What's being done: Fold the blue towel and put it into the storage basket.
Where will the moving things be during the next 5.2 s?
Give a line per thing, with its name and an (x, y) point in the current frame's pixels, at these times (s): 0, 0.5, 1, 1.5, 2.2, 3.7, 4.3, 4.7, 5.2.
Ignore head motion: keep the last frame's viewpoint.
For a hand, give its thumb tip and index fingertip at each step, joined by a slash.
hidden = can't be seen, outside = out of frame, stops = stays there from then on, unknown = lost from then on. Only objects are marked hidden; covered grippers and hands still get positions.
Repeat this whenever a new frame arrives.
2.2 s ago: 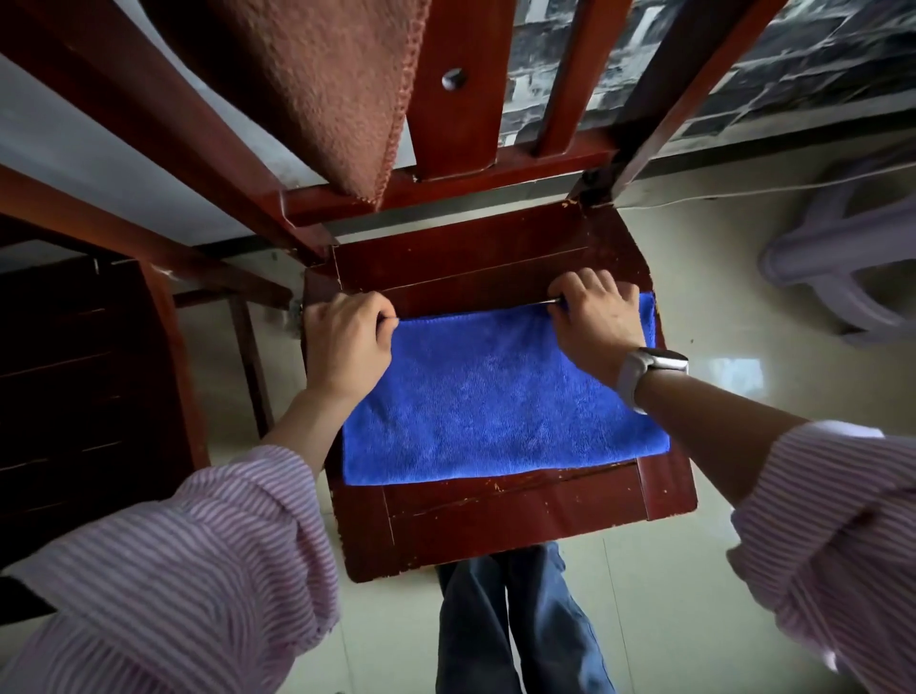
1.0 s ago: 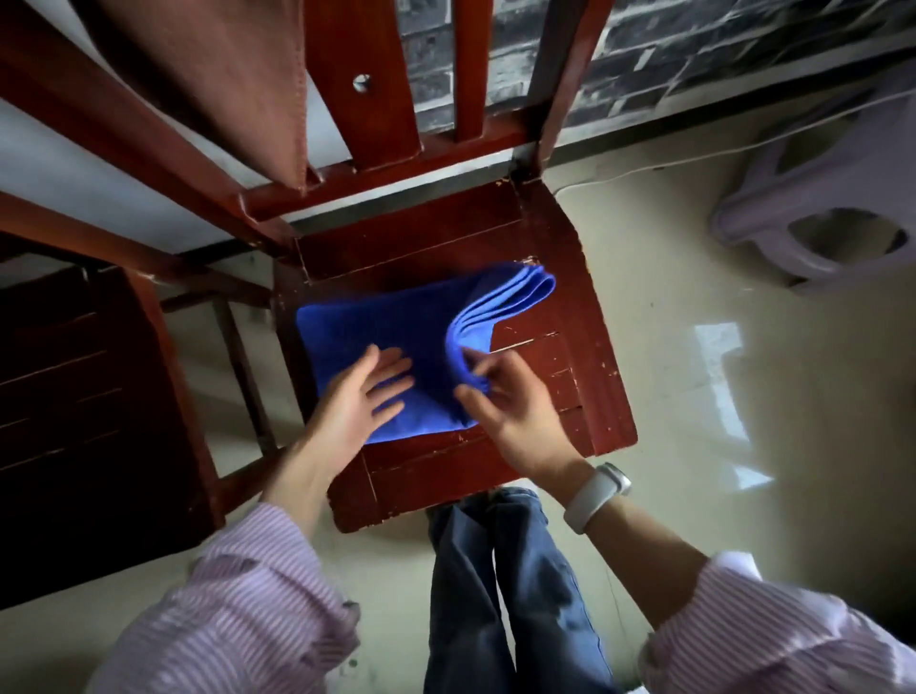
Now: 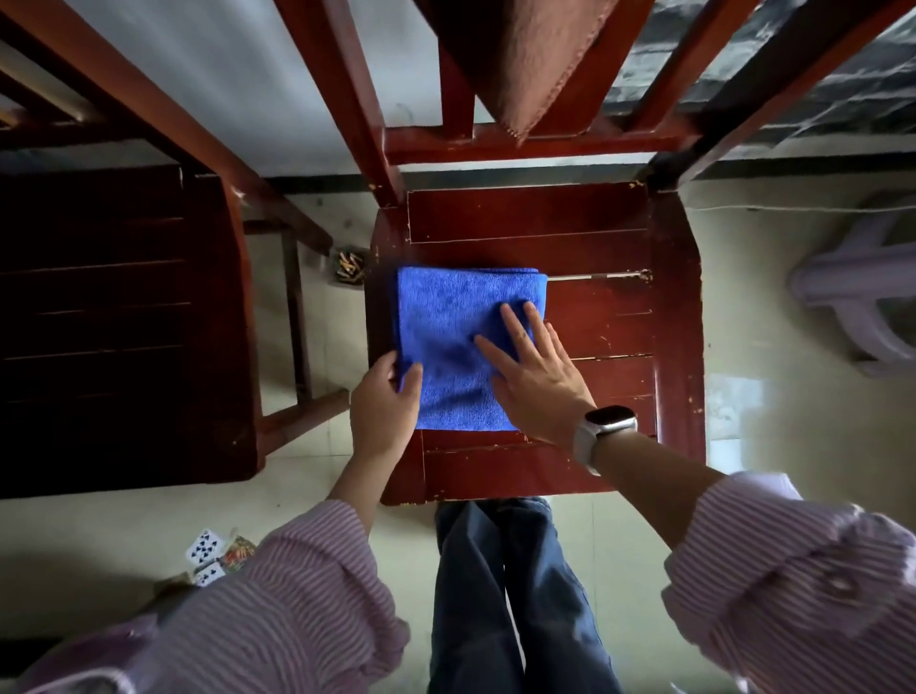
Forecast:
blue towel: (465, 346) (466, 342) (471, 347) (484, 353) outside hidden outside outside outside
left hand: (414, 361)/(401, 349) (444, 366)/(439, 316) (417, 340)/(386, 317) (438, 354)/(424, 348) (799, 473)/(752, 455) outside outside outside outside
right hand: (498, 378)/(486, 352) (500, 408)/(490, 356) (531, 348)/(543, 331) (531, 364)/(542, 360) outside outside outside outside outside

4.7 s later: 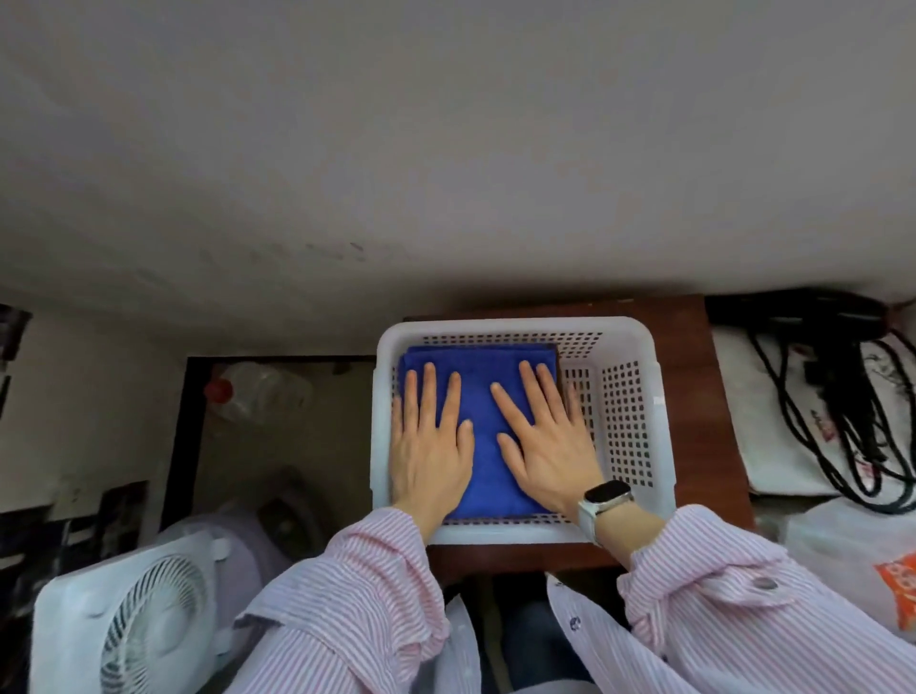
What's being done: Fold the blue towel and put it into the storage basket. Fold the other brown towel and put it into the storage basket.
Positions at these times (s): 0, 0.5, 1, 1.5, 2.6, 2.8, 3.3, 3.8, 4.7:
blue towel: (482, 426) (483, 424) (478, 480) hidden hidden hidden hidden hidden hidden
left hand: (461, 422)/(444, 373) (466, 419)/(445, 378) (224, 580)/(206, 533) unknown
right hand: (500, 433)/(501, 384) (499, 432)/(501, 386) (326, 525)/(304, 488) unknown

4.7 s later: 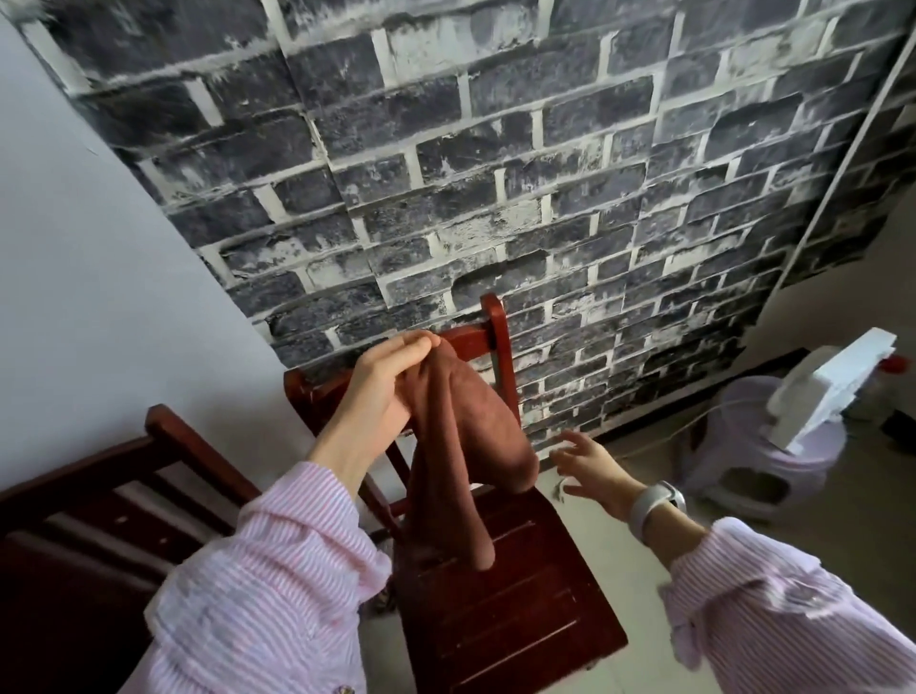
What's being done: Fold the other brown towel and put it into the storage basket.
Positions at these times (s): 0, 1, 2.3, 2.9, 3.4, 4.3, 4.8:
brown towel: (458, 444) (486, 528) (490, 583) (500, 601) (490, 586) (451, 484) (501, 601)
left hand: (434, 345)/(445, 343) (356, 494)/(369, 485) outside/(416, 690) outside (413, 680)/(414, 675) (353, 527)/(346, 523) outside
right hand: (549, 457)/(551, 439) (574, 450)/(573, 444) (606, 629)/(596, 619) (621, 680)/(618, 688) (616, 623)/(617, 634) (560, 431)/(559, 434) (619, 628)/(615, 631)

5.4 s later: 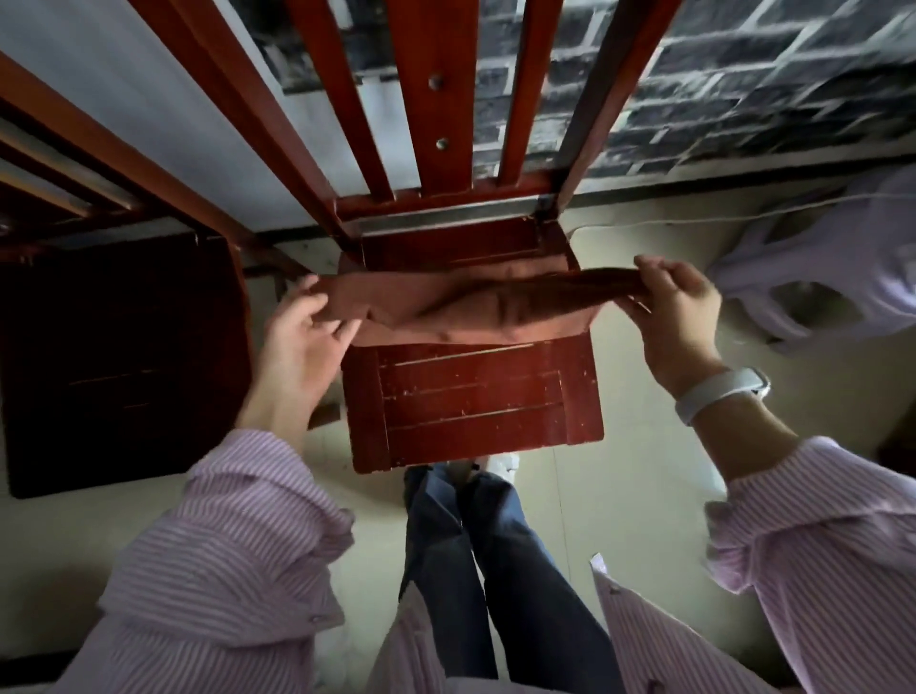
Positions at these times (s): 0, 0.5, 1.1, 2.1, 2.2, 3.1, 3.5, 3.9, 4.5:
brown towel: (472, 305) (466, 328) (468, 360) (471, 362) (471, 363) (469, 359) stops
left hand: (334, 298)/(319, 276) (343, 418)/(340, 409) (360, 369)/(356, 356) (389, 290)/(386, 271) (386, 296)/(382, 283) (365, 272)/(369, 272) (376, 279)/(377, 278) (366, 273)/(367, 265) (343, 269)/(350, 259)
right hand: (646, 263)/(639, 257) (624, 378)/(611, 370) (578, 345)/(581, 348) (560, 282)/(555, 277) (557, 281)/(554, 278) (558, 245)/(557, 246) (548, 251)/(548, 251) (555, 245)/(549, 245) (578, 241)/(575, 231)

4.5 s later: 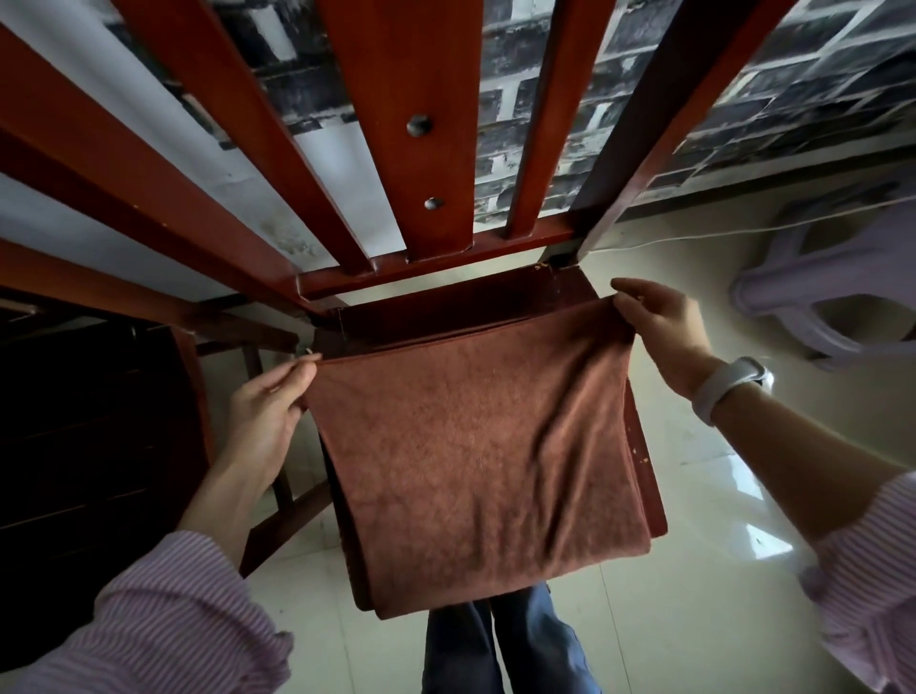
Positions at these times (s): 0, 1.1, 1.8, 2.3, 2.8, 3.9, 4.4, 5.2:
brown towel: (487, 455) (476, 247) (460, 427) (485, 474) (483, 447) (480, 438) (472, 435) (474, 431)
left hand: (314, 367)/(321, 353) outside/(6, 197) (179, 606)/(201, 556) (317, 553)/(328, 547) (329, 404)/(340, 401) (386, 447)/(363, 407) (469, 537)/(469, 489) (458, 538)/(469, 489)
right hand: (616, 296)/(609, 281) outside (805, 435)/(828, 444) (673, 507)/(668, 504) (611, 355)/(610, 351) (583, 439)/(592, 393) (567, 489)/(554, 442) (608, 482)/(604, 487)

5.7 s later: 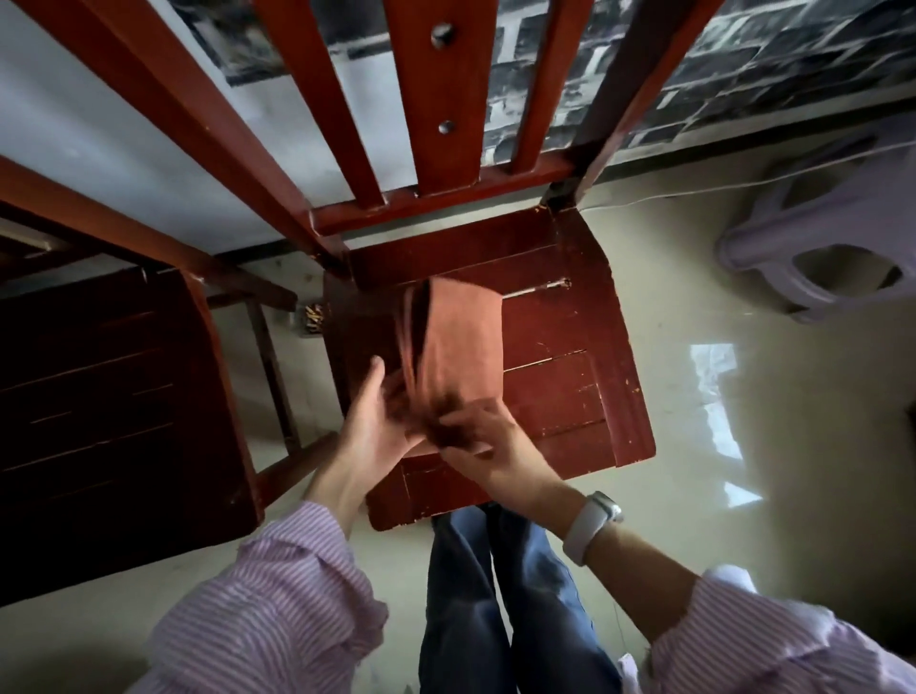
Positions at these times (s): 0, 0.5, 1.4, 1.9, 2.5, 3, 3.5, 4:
brown towel: (447, 358) (432, 374) (413, 385) (418, 386) (420, 386) (425, 388) (468, 394) outside
left hand: (384, 360)/(425, 368) (410, 390)/(396, 387) (346, 383)/(331, 360) (407, 379)/(391, 332) (375, 394)/(348, 368) (387, 386)/(368, 386) (402, 371)/(381, 336) outside/(895, 370)
right hand: (440, 450)/(437, 424) (476, 413)/(462, 369) (442, 406)/(440, 366) (438, 370)/(429, 328) (470, 395)/(479, 366) (459, 377)/(475, 368) (524, 387)/(554, 346) outside

